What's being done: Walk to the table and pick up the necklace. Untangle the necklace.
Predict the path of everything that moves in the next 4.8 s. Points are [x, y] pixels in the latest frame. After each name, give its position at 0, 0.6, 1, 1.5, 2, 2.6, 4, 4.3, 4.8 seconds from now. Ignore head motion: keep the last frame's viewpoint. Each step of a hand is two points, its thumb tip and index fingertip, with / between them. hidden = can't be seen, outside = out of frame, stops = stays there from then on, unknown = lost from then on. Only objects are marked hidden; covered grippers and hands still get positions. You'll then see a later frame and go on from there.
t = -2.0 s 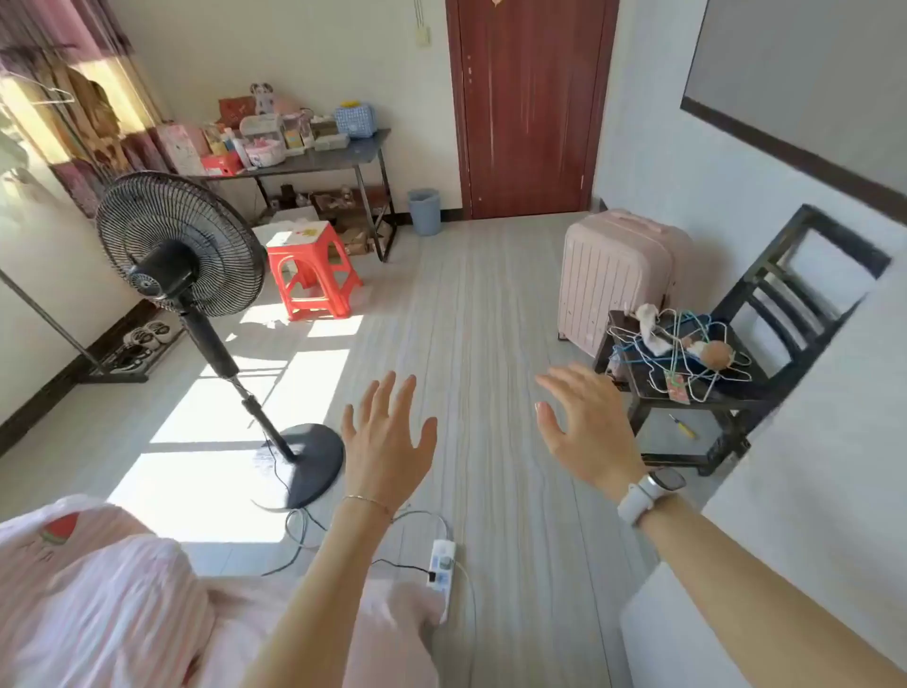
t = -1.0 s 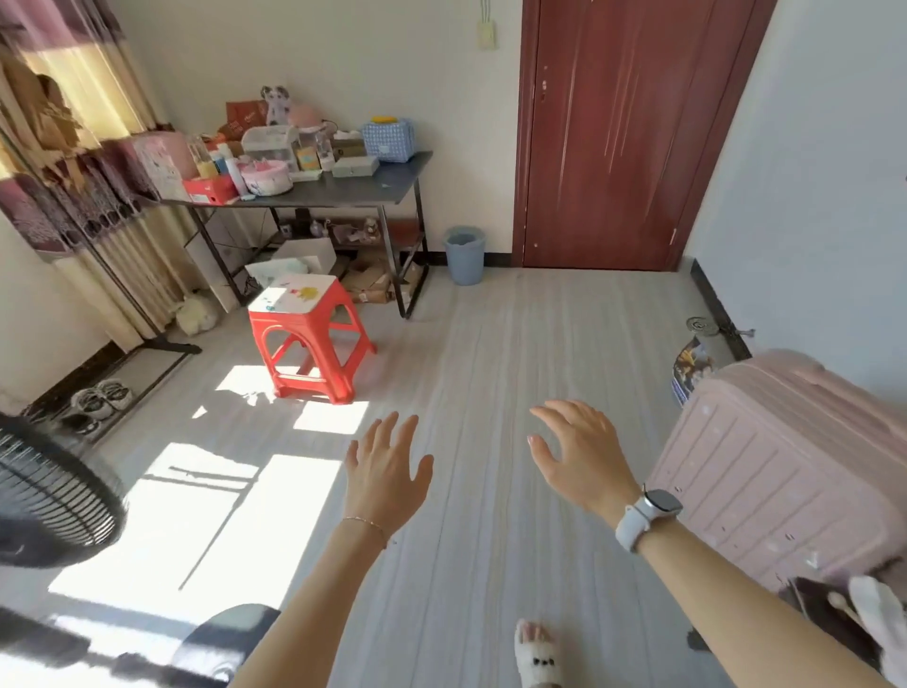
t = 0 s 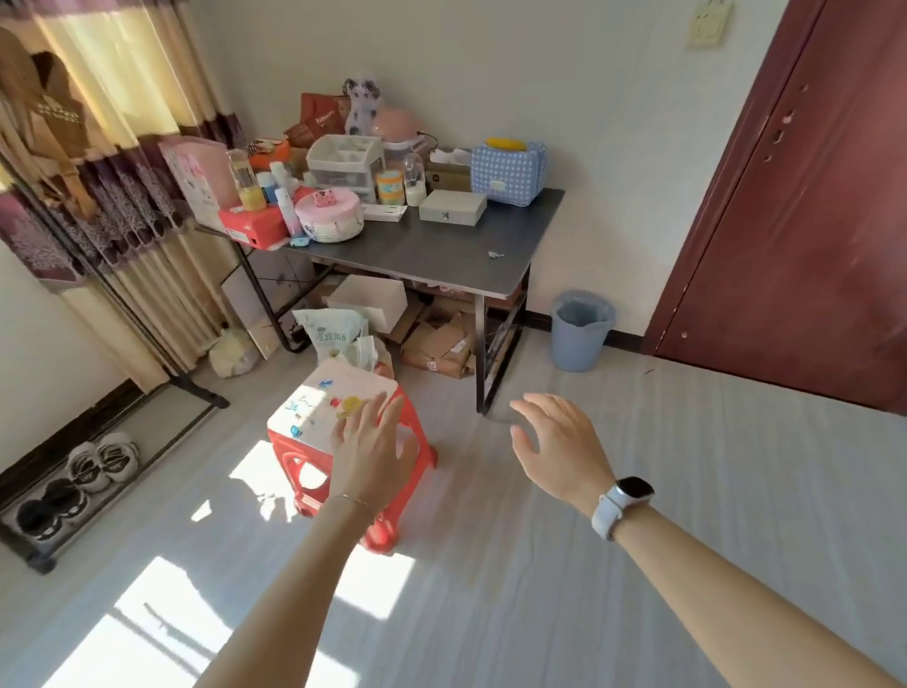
silver chain necklace: [495, 255] [495, 255] [495, 255] [495, 255] [493, 255] [490, 255] [426, 228] stops
left hand: [411, 428]/[400, 392] [435, 254]/[430, 239] [435, 231]/[433, 221] [442, 229]/[447, 227] [461, 238]/[467, 237] [450, 240]/[458, 233] [420, 225]/[418, 223] [421, 225]/[419, 224] [414, 217]/[412, 215]
right hand: [514, 425]/[512, 397] [486, 250]/[485, 248] [475, 225]/[474, 223] [470, 232]/[474, 232] [488, 230]/[495, 236] [484, 252]/[495, 254] [453, 224]/[449, 224] [436, 230]/[439, 222] [432, 228]/[430, 229]

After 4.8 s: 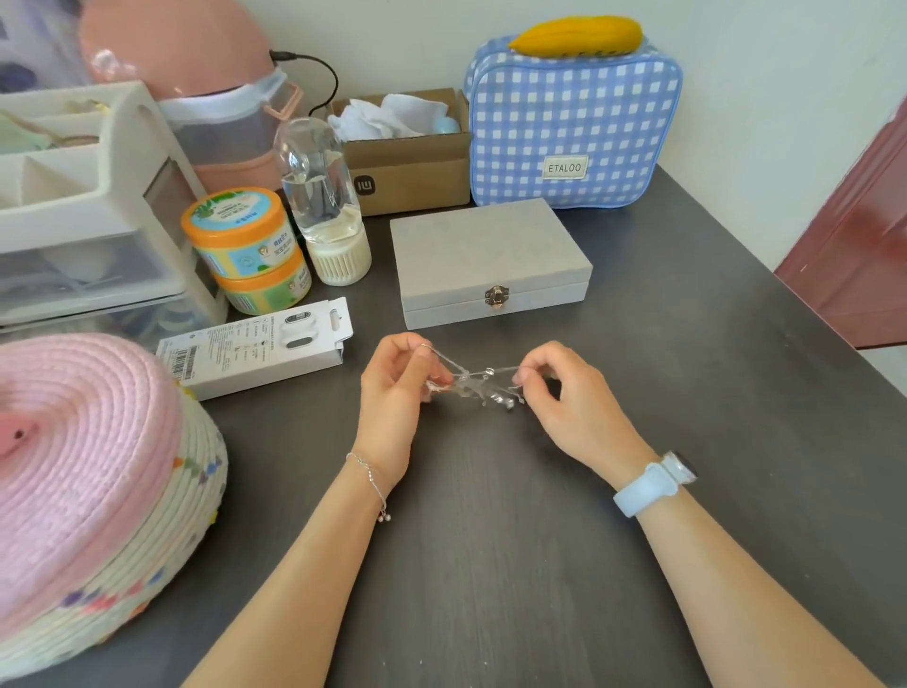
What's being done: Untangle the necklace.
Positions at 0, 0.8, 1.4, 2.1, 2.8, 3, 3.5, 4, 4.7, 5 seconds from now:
silver chain necklace: [479, 386] [459, 403] [456, 395] [487, 394] [485, 395] [509, 374] [506, 381] [521, 379] [508, 391] [508, 392]
left hand: [429, 349]/[431, 351] [453, 348]/[461, 346] [418, 346]/[427, 347] [475, 384]/[483, 386] [441, 362]/[443, 366] [433, 345]/[428, 355] [376, 340]/[384, 341] [458, 385]/[455, 371] [445, 363]/[452, 372] [471, 359]/[474, 368]
right hand: [520, 369]/[515, 379] [459, 400]/[458, 396] [477, 386]/[481, 397] [487, 376]/[489, 383] [521, 367]/[518, 373] [553, 342]/[546, 346] [531, 351]/[529, 361] [533, 365]/[519, 354] [506, 373]/[504, 382] [511, 360]/[507, 367]

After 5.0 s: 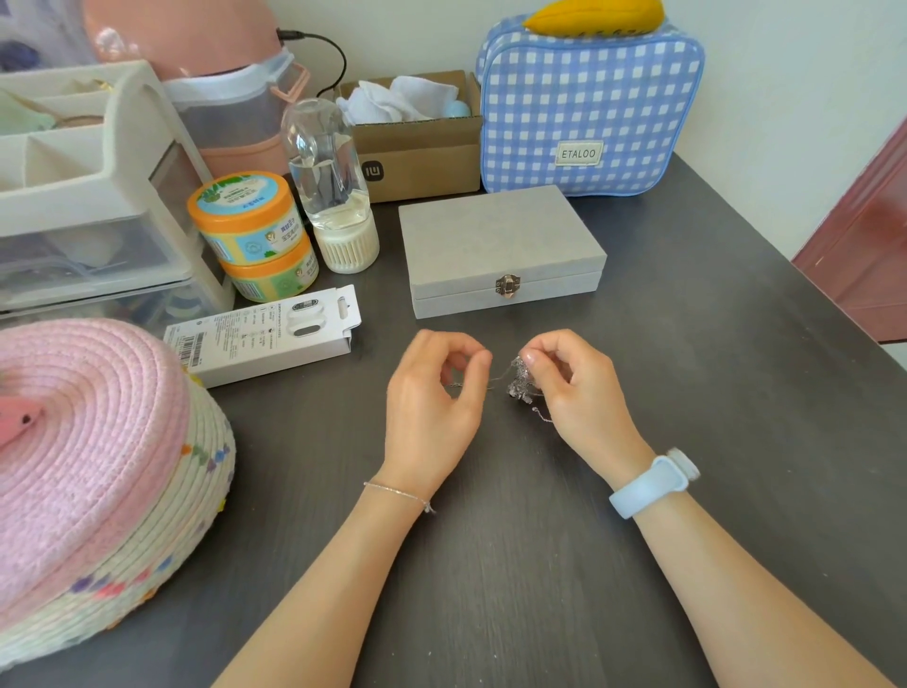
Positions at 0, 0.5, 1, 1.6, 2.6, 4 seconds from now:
silver chain necklace: [520, 383] [517, 385] [515, 385] [520, 374] [518, 398] [519, 361]
left hand: [483, 349]/[485, 358] [507, 363]/[514, 366] [492, 364]/[497, 371] [479, 361]/[480, 366] [509, 381]/[516, 385] [413, 332]/[420, 340]
right hand: [523, 351]/[519, 358] [509, 352]/[512, 359] [523, 350]/[518, 356] [524, 353]/[523, 359] [512, 350]/[514, 361] [564, 325]/[559, 339]

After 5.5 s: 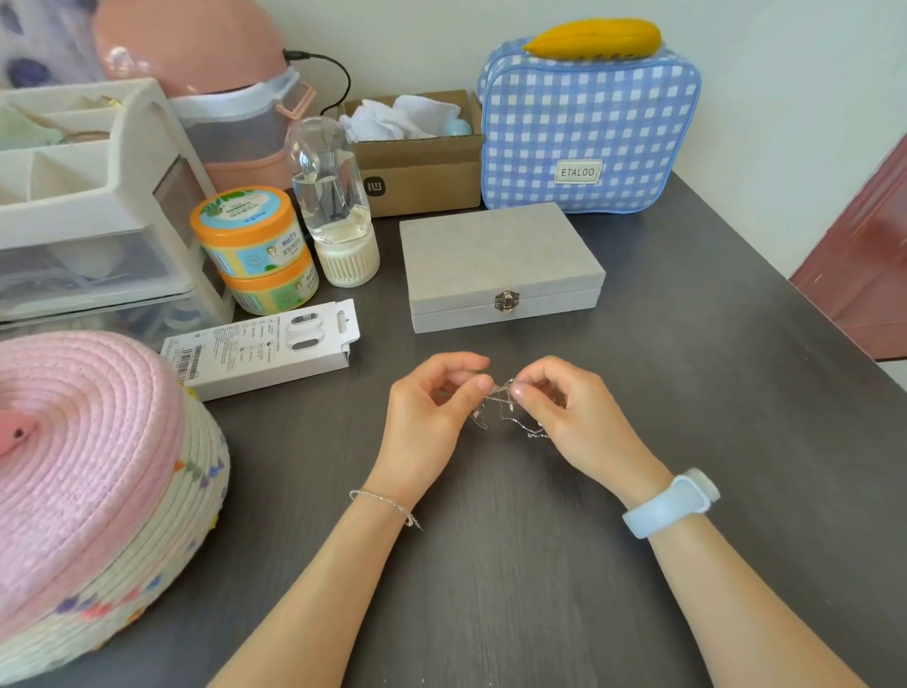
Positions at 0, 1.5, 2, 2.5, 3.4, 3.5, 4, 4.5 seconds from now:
silver chain necklace: [505, 401] [490, 384] [472, 386] [498, 381] [492, 390] [494, 391] [512, 370] [501, 384]
left hand: [490, 376]/[493, 362] [464, 367]/[466, 382] [434, 354]/[434, 353] [468, 373]/[466, 380] [459, 385]/[456, 372] [482, 402]/[479, 390] [430, 381]/[447, 387] [478, 372]/[485, 364]
right hand: [508, 383]/[511, 395] [544, 351]/[538, 360] [535, 362]/[535, 375] [561, 345]/[553, 353] [507, 391]/[514, 387] [506, 387]/[514, 387] [539, 362]/[522, 350] [519, 366]/[515, 370]

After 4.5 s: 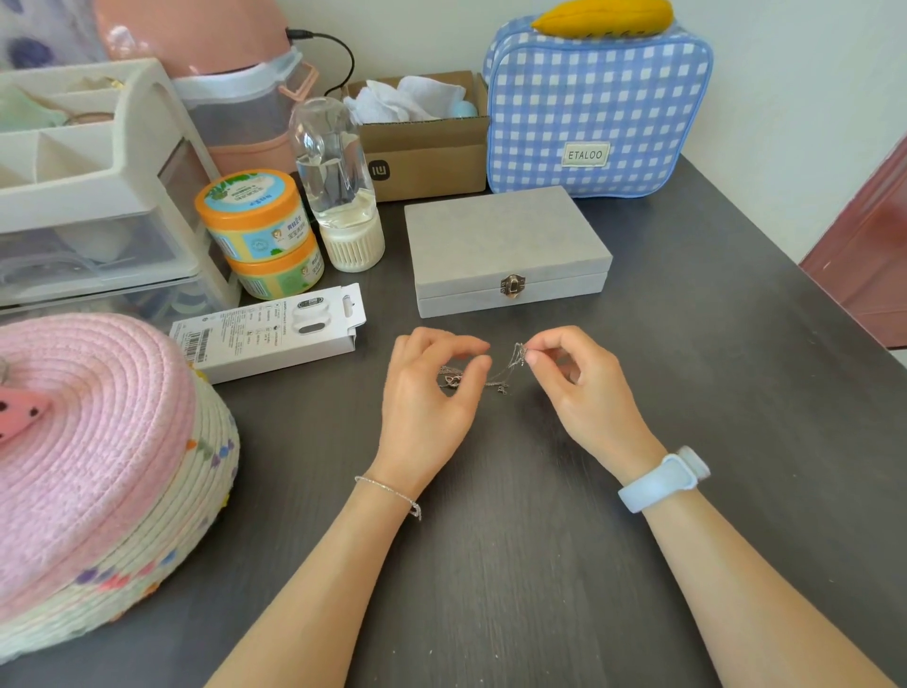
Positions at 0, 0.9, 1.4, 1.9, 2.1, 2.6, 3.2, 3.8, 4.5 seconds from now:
silver chain necklace: [507, 367] [501, 379] [485, 390] [490, 385] [484, 390] [500, 374] [504, 372] [490, 369] [487, 391]
left hand: [485, 354]/[491, 347] [475, 350]/[481, 361] [476, 348]/[482, 357] [478, 346]/[480, 361] [470, 342]/[475, 356] [484, 355]/[488, 364] [476, 357]/[484, 349] [459, 356]/[470, 351] [465, 387]/[476, 383]
right hand: [525, 349]/[521, 353] [514, 361]/[509, 359] [488, 375]/[482, 378] [547, 350]/[531, 351] [558, 348]/[549, 326] [514, 358]/[508, 365] [536, 336]/[537, 324] [552, 359]/[528, 354] [563, 355]/[547, 365]

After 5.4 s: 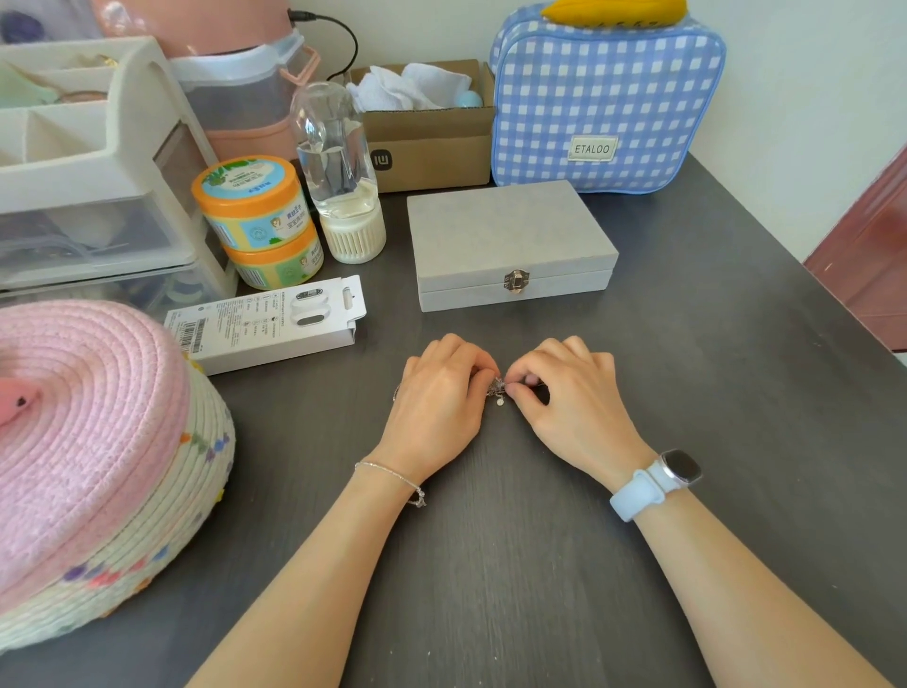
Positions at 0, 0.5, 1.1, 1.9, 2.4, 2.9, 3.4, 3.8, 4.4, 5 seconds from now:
right hand: [508, 379]/[504, 388] [513, 369]/[514, 380] [515, 371]/[511, 385] [519, 366]/[515, 365] [500, 371]/[499, 383] [512, 367]/[513, 377] [506, 376]/[504, 386] [506, 376]/[506, 389] [519, 364]/[516, 372] [510, 369]/[508, 376]

